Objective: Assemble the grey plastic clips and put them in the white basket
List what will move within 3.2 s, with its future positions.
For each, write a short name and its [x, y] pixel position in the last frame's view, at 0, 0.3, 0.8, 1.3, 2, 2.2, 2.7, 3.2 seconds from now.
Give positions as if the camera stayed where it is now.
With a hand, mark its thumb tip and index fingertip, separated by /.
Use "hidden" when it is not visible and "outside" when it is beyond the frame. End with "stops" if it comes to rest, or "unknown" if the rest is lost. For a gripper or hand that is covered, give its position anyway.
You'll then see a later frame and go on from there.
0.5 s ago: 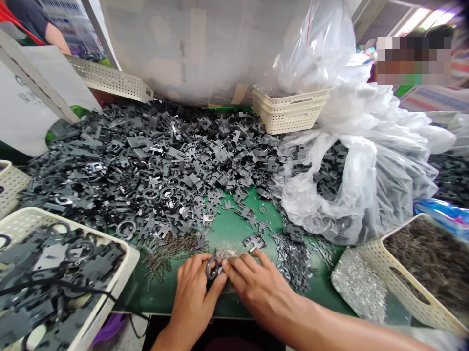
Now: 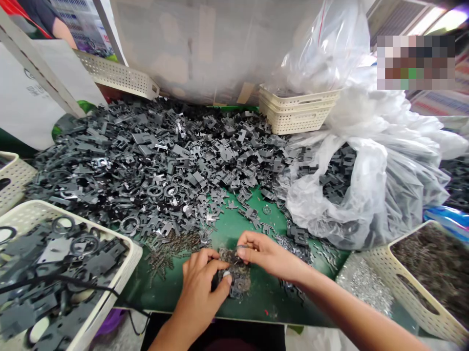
grey plastic clip base plate: [233, 281] [235, 284] [233, 284] [233, 291] [233, 291] [232, 291] [232, 279] [232, 270]
grey plastic ring piece: [222, 270] [224, 270] [222, 272] [222, 275] [222, 275] [222, 275] [226, 256] hidden
grey plastic clip cover plate: hidden hidden hidden hidden hidden hidden [268, 192] [231, 263]
left hand: [225, 276]/[229, 270] [226, 276]/[231, 269] [225, 277]/[227, 269] [226, 280]/[229, 274] [226, 280]/[229, 274] [226, 279]/[229, 272] [224, 275]/[223, 267] [233, 277]/[225, 256]
right hand: [233, 255]/[236, 258] [238, 271]/[234, 270] [231, 266]/[233, 269] [233, 268]/[235, 272] [234, 269]/[236, 271] [233, 269]/[236, 269] [266, 198]/[266, 197] [241, 281]/[238, 253]

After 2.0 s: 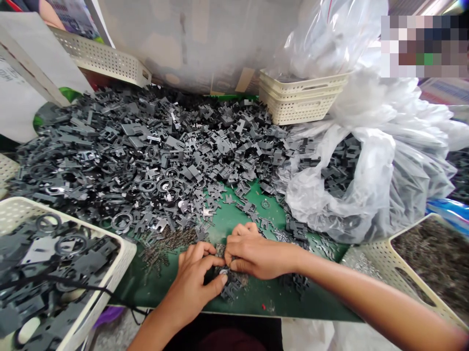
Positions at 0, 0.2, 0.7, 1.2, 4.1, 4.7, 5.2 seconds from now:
grey plastic clip base plate: [229, 287] [229, 287] [229, 275] [228, 269] hidden hidden hidden
grey plastic ring piece: [218, 271] [218, 271] [223, 252] hidden hidden hidden hidden
grey plastic clip cover plate: hidden hidden [267, 186] [227, 262] hidden hidden hidden
grey plastic clip base plate: hidden hidden hidden hidden [241, 244] [232, 263] [235, 266]
left hand: [223, 276]/[226, 270] [222, 276]/[226, 268] [221, 272]/[219, 264] [229, 276]/[222, 253] [195, 296]/[195, 276] [232, 281]/[236, 278] [222, 280]/[223, 257]
right hand: [230, 265]/[233, 268] [229, 266]/[233, 266] [265, 192]/[265, 192] [238, 281]/[234, 252] [248, 255]/[245, 257] [247, 251]/[239, 242] [240, 276]/[234, 259]

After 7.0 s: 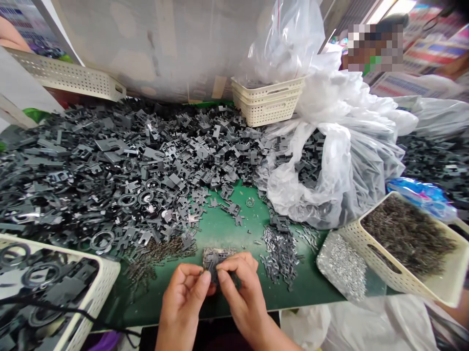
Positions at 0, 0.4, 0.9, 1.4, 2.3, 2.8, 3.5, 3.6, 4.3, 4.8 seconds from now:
small grey plastic lever piece: [213, 274] [209, 273] [203, 281] [211, 272] [232, 270] [214, 275] [214, 272] [211, 273] [213, 266] [211, 264]
left hand: [208, 274]/[201, 275] [214, 278]/[202, 269] [212, 285]/[203, 274] [208, 278]/[207, 265] [187, 306]/[187, 291] [193, 287]/[196, 285] [216, 301]/[216, 302] [218, 302]/[220, 306] [213, 298]/[217, 299] [206, 298]/[216, 300]
right hand: [222, 270]/[219, 275] [222, 276]/[220, 278] [214, 280]/[209, 278] [223, 271]/[221, 274] [229, 274]/[233, 283] [217, 281]/[223, 290] [225, 277]/[219, 278] [223, 279]/[217, 281] [223, 270]/[218, 268] [226, 266]/[220, 267]

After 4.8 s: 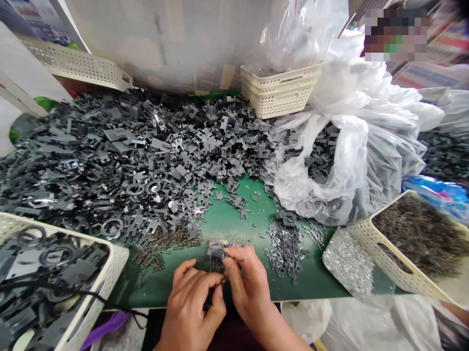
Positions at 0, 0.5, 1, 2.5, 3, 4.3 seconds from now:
small grey plastic lever piece: [218, 254] [220, 255] [220, 255] [216, 256] [282, 312] [230, 249]
left hand: [212, 286]/[222, 288] [220, 282]/[227, 281] [220, 280]/[226, 286] [223, 288]/[221, 302] [190, 269]/[191, 262] [219, 253]/[217, 233]
right hand: [232, 257]/[226, 257] [233, 255]/[227, 253] [232, 256]/[227, 254] [223, 257]/[222, 264] [294, 310]/[294, 321] [240, 249]/[241, 263]

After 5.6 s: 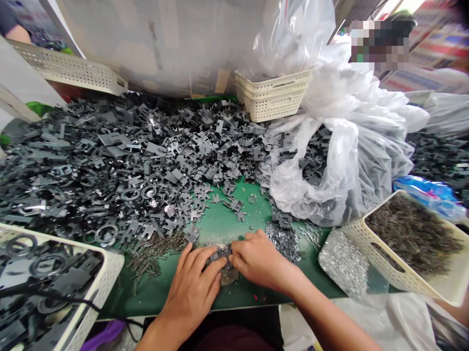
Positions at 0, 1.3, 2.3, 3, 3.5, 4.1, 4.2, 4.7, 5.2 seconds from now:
grey plastic clip base plate: [222, 259] [217, 262] [220, 269] [216, 268] [219, 274] [224, 282] [224, 281] [219, 294] [212, 294]
grey plastic ring piece: hidden [157, 204] [199, 267] [207, 260] [208, 266] [232, 285] [233, 287] [222, 289] [219, 288]
left hand: [213, 272]/[226, 261] [187, 271]/[189, 260] [209, 265]/[204, 272] [217, 270]/[213, 254] [212, 269]/[215, 260] [230, 289]/[226, 265] [229, 287]/[225, 265] [226, 292]/[230, 276] [221, 292]/[223, 276]
right hand: [231, 254]/[239, 262] [166, 213]/[165, 199] [220, 276]/[214, 271] [226, 269]/[219, 264] [221, 280]/[221, 270] [237, 286]/[233, 285] [237, 287]/[233, 283] [233, 306]/[228, 306] [232, 291]/[232, 293]

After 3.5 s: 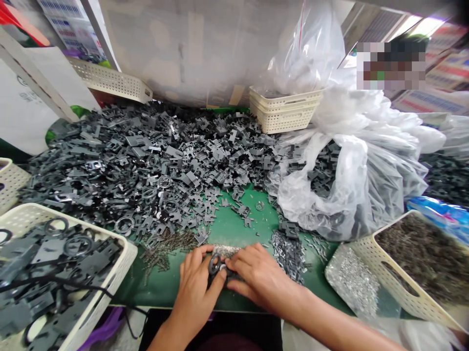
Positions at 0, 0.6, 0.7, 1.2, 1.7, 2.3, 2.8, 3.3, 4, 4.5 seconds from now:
grey plastic clip base plate: [226, 274] [231, 280] [231, 280] [227, 290] [219, 291] [228, 300] [224, 267] [228, 270] [227, 273] [227, 276]
grey plastic ring piece: [215, 265] [239, 283] [241, 285] [230, 285] [226, 287] [228, 285] [226, 259] [221, 250] stops
grey plastic clip cover plate: hidden hidden hidden hidden hidden hidden hidden [248, 202] [222, 249] [229, 273]
left hand: [219, 268]/[222, 261] [237, 288]/[235, 264] [236, 286]/[233, 264] [232, 290]/[237, 276] [228, 291]/[230, 276] [236, 293]/[238, 284] [226, 270]/[225, 257] [211, 262]/[206, 250] [208, 244]/[208, 227] [226, 279]/[225, 258]
right hand: [228, 280]/[228, 271] [243, 286]/[240, 284] [243, 287]/[240, 283] [241, 301]/[236, 301] [239, 290]/[239, 293] [245, 286]/[251, 295] [236, 242]/[233, 233] [243, 196]/[241, 198] [217, 267]/[215, 235] [241, 281]/[234, 270]

